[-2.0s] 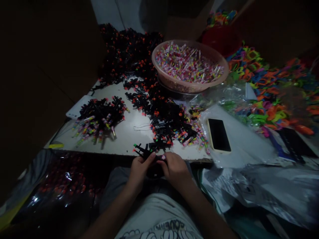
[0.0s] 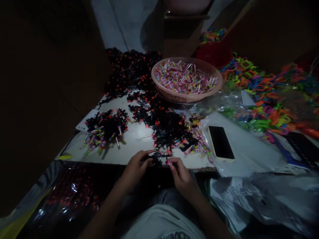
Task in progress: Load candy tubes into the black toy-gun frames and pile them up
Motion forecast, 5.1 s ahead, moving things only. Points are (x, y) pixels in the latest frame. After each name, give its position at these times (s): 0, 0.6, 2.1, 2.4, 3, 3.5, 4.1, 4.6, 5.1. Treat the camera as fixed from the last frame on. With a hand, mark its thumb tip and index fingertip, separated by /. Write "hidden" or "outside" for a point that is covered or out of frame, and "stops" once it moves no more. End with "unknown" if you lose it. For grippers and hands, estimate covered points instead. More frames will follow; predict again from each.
black toy guns with orange tips: (157, 158) (147, 158) (98, 118) hidden hidden hidden hidden hidden hidden
black toy guns with orange tips: hidden hidden (158, 159) (158, 162) (146, 160) (149, 158) (149, 156) (149, 157) (148, 159)
pink candy tubes: hidden hidden hidden hidden hidden (186, 158) (181, 162) (168, 167) (167, 167)
left hand: (152, 157)/(154, 152) (157, 163)/(154, 158) (109, 126)/(99, 118) (151, 167)/(147, 154) (153, 163)/(152, 160) (160, 164)/(152, 157) (160, 163)/(151, 151) (160, 164)/(151, 154) (161, 167)/(151, 156)
right hand: (172, 165)/(169, 162) (168, 167)/(166, 164) (157, 173)/(153, 162) (166, 168)/(160, 161) (184, 160)/(182, 152) (185, 158)/(188, 157) (185, 167)/(181, 162) (169, 168)/(166, 167) (168, 169)/(167, 169)

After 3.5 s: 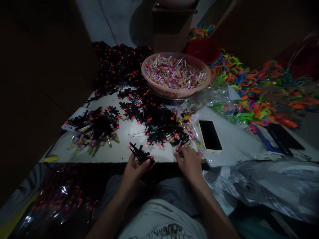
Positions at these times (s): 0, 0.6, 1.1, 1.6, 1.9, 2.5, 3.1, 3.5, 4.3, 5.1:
black toy guns with orange tips: (141, 154) (140, 152) (140, 154) (139, 155) (140, 155) (137, 156) (137, 160) (113, 138) hidden hidden
pink candy tubes: (178, 152) (172, 157) (160, 161) (158, 162) (158, 163) (153, 162) (154, 163) hidden hidden hidden
left hand: (151, 160)/(144, 153) (151, 158)/(142, 148) (151, 160)/(142, 150) (152, 162)/(143, 153) (152, 161)/(144, 152) (146, 160)/(141, 156) (150, 160)/(148, 158) (126, 145)/(123, 145) (154, 152)/(154, 142) (138, 143)/(137, 146)
right hand: (176, 153)/(179, 152) (176, 161)/(172, 156) (161, 163)/(157, 162) (159, 164)/(158, 164) (159, 163)/(159, 166) (155, 163)/(154, 164) (154, 164)/(153, 165) (158, 159)/(160, 151) (164, 156)/(163, 155) (155, 163)/(155, 161)

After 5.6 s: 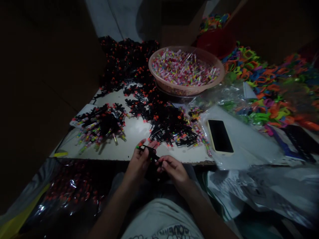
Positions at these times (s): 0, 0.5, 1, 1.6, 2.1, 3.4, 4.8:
black toy guns with green and orange tips: (150, 153) (142, 152) (143, 156) (145, 158) (109, 121) hidden hidden
pink candy tubes: (162, 163) (170, 161) (164, 162) (162, 162) hidden hidden hidden
black toy guns with orange tips: hidden hidden hidden hidden hidden (144, 145) (135, 162)
left hand: (149, 151)/(146, 142) (152, 153)/(146, 149) (156, 161)/(147, 154) (158, 159)/(153, 156) (115, 126)/(110, 120) (141, 150)/(138, 149) (134, 163)/(132, 165)
right hand: (163, 163)/(159, 162) (169, 160)/(171, 159) (165, 162)/(163, 160) (161, 163)/(161, 166) (177, 145)/(178, 138) (155, 150)/(151, 144) (191, 176)/(194, 177)

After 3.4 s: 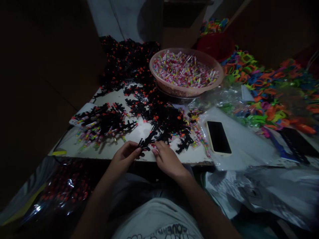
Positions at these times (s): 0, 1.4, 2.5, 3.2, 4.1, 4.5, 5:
black toy guns with orange tips: (145, 144) (136, 161) (117, 163) (118, 162) (119, 153) (88, 118) hidden
pink candy tubes: hidden hidden (138, 166) (139, 163) (141, 159) hidden hidden
left hand: (142, 149)/(139, 149) (135, 163)/(132, 165) (129, 165)/(126, 159) (135, 165)/(133, 160) (135, 154)/(136, 152) (108, 123)/(101, 118) (154, 146)/(155, 137)
right hand: (155, 150)/(151, 143) (191, 176)/(193, 178) (141, 169)/(141, 165) (141, 166)/(140, 164) (142, 161)/(143, 157) (167, 151)/(161, 146) (172, 144)/(169, 141)

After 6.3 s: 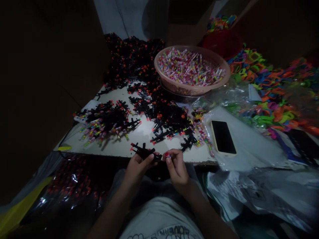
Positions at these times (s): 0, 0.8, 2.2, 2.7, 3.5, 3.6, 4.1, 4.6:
pink candy tubes: (167, 156) (162, 160) hidden hidden hidden hidden hidden hidden
black toy guns with orange tips: hidden hidden (152, 147) (144, 147) (145, 152) (144, 151) (149, 154) (105, 114)
pink candy tubes: hidden hidden (167, 148) (166, 152) (166, 158) (165, 159) (165, 162) hidden
left hand: (156, 156)/(154, 152) (156, 156)/(155, 154) (151, 149)/(149, 145) (149, 148)/(142, 139) (158, 157)/(151, 151) (157, 156)/(150, 150) (160, 157)/(154, 152) (112, 118)/(114, 118)
right hand: (166, 160)/(166, 153) (159, 160)/(160, 162) (169, 153)/(167, 145) (168, 159)/(165, 152) (169, 159)/(165, 161) (168, 161)/(163, 161) (162, 163)/(164, 163) (173, 147)/(175, 140)

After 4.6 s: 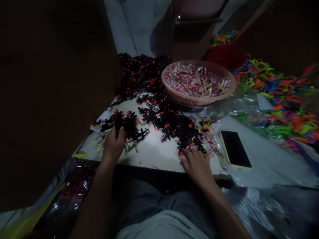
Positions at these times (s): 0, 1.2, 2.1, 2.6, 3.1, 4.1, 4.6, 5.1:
black toy guns with blue and orange tips: hidden hidden hidden (163, 137) (168, 147) (151, 158) (148, 159) (152, 161)
pink candy tubes: hidden hidden hidden (179, 151) (181, 152) (168, 166) (168, 165) (168, 171)
left hand: (124, 128)/(125, 127) (20, 151)/(10, 146) (131, 152)/(133, 150) (162, 144)/(162, 136) (161, 149)/(162, 147) (159, 163)/(153, 155) (159, 164)/(152, 157) (162, 165)/(155, 159)
right hand: (181, 157)/(183, 150) (178, 159)/(181, 158) (184, 158)/(185, 157) (179, 155)/(178, 151) (171, 155)/(177, 143) (170, 168)/(169, 167) (171, 167)/(170, 167) (166, 169)/(167, 172)

